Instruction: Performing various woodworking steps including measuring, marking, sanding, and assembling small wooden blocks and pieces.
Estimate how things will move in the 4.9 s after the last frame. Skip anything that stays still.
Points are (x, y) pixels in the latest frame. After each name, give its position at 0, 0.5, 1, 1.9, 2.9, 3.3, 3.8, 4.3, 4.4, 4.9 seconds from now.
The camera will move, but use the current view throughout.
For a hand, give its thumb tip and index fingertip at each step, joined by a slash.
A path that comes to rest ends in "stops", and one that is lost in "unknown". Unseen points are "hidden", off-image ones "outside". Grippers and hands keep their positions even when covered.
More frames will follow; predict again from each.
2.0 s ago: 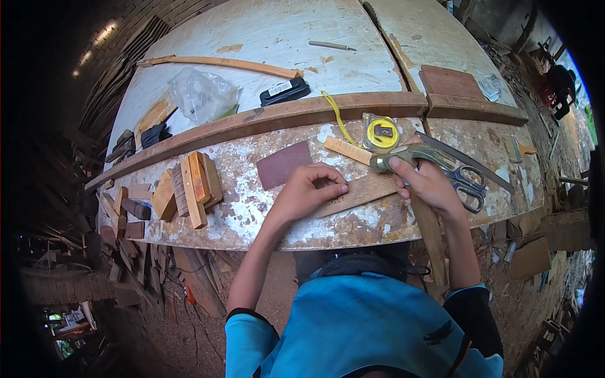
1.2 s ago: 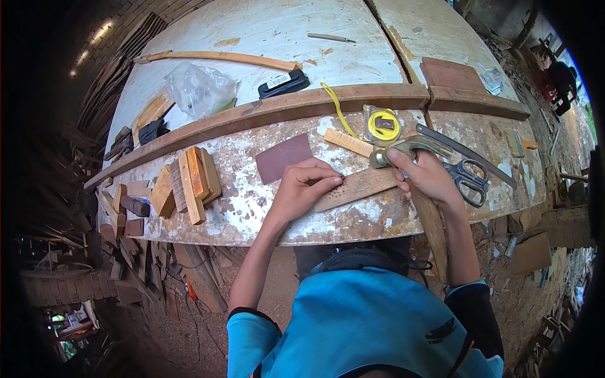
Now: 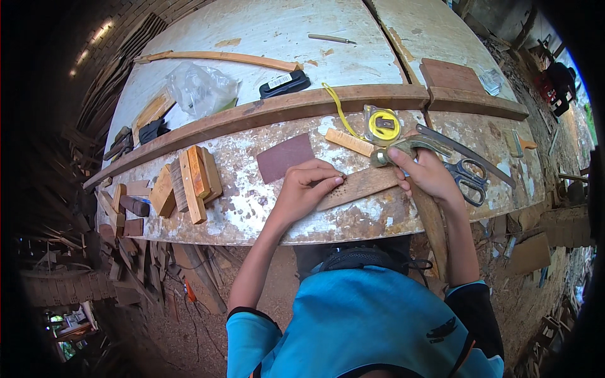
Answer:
claw hammer with wooden handle: (425, 200) (418, 205) (404, 197) (404, 199) (422, 189) (486, 197) (486, 197) (479, 183) stops
flat wooden block with small holes: (359, 186) (359, 186) (359, 186) (359, 186) (360, 183) (378, 178) (375, 177) (354, 186) (356, 182) (347, 184)
left hand: (338, 182)/(340, 176) (338, 184)/(339, 178) (338, 185)/(339, 178) (341, 190)/(338, 175) (336, 210)/(321, 182) (356, 194)/(351, 176) (347, 184)/(345, 177) (343, 185)/(339, 176) (331, 186)/(327, 177) (226, 110)/(210, 96)
right hand: (388, 149)/(397, 171) (368, 175)/(382, 172) (346, 193)/(348, 174) (353, 186)/(364, 178) (378, 170)/(393, 156) (457, 173)/(463, 150) (454, 164)/(457, 141) (354, 201)/(351, 171) (354, 200)/(356, 170) (354, 200)/(356, 168)

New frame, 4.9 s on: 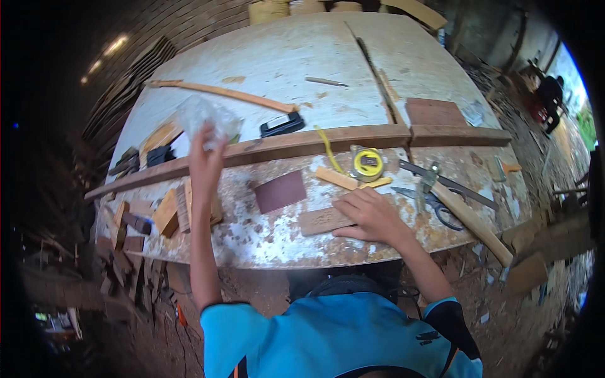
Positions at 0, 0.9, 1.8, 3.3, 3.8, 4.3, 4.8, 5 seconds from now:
flat wooden block with small holes: (335, 218) (233, 203) (236, 172) (249, 165) (246, 169) (234, 173) (232, 178) (235, 173)
maroon sandpaper piece: (281, 191) (291, 164) (291, 171) (280, 164) (280, 164) (259, 169) (252, 175) (257, 166)
left hand: (228, 147)/(214, 132) (197, 196)/(201, 205) (234, 177)/(235, 161) (229, 168)/(229, 150) (223, 171)/(218, 149) (219, 170)/(222, 158) (220, 175)/(227, 163) (218, 177)/(227, 165)
right hand: (340, 232)/(342, 203) (286, 179)/(296, 171) (290, 183)/(279, 154) (290, 183)/(267, 148) (284, 184)/(260, 148) (272, 187)/(251, 144) (261, 190)/(252, 149) (267, 183)/(253, 152)

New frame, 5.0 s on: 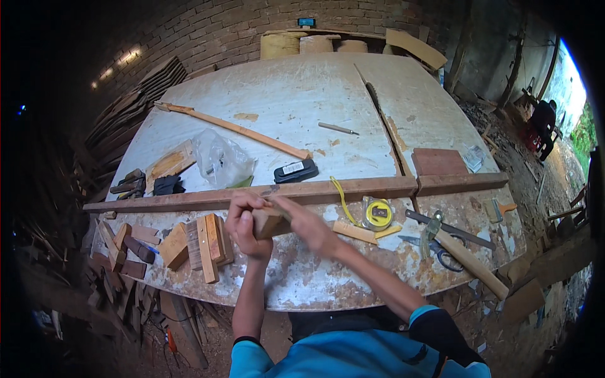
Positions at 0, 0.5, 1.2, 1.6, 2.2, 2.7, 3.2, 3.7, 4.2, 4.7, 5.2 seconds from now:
flat wooden block with small holes: (270, 222) (276, 213) (283, 229) (293, 231) (286, 230) (280, 219) (272, 217) (271, 214) (279, 230) (280, 225) (283, 221)
maroon sandpaper piece: (282, 212) (285, 201) (297, 219) (297, 216) (294, 217) (296, 212) (291, 213) (293, 209) (284, 228) hidden hidden
left hand: (246, 220)/(253, 208) (256, 203)/(259, 195) (257, 223)/(268, 213) (274, 227)/(281, 219) (269, 226)/(276, 220) (250, 215)/(263, 212) (239, 212)/(247, 210) (234, 211)/(243, 206) (259, 231)/(255, 220) (260, 229)/(255, 217) (255, 223)/(251, 214)
right hand: (292, 230)/(276, 197) (305, 209)/(288, 193) (303, 216)/(281, 200) (314, 215)/(285, 204) (309, 224)/(282, 199) (306, 219)/(285, 197) (299, 226)/(282, 195) (295, 215)/(286, 195) (294, 233)/(275, 202) (302, 224)/(284, 200) (305, 210)/(287, 192)

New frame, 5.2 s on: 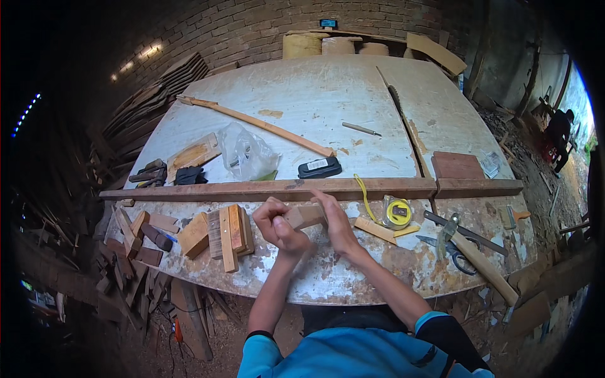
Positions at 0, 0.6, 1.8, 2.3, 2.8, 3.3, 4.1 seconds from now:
left hand: (279, 216)/(275, 208) (282, 221)/(278, 212) (277, 221)/(277, 213) (285, 226)/(285, 216) (279, 217)/(281, 207) (293, 207)/(299, 182) (270, 225)/(279, 198)
right hand: (327, 206)/(309, 190) (317, 215)/(305, 192) (313, 213)/(304, 187) (316, 228)/(294, 192) (317, 209)/(290, 183) (324, 211)/(313, 190) (341, 195)/(314, 194)

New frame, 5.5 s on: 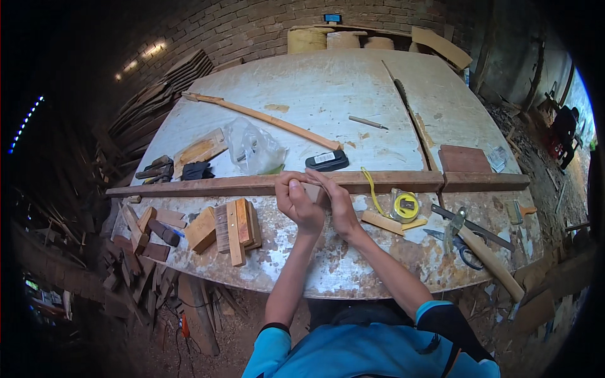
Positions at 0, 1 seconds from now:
maroon sandpaper piece: (323, 191) (336, 197)
left hand: (290, 183)/(299, 181) (305, 189)/(315, 192)
right hand: (324, 185)/(306, 170) (348, 191)/(311, 164)

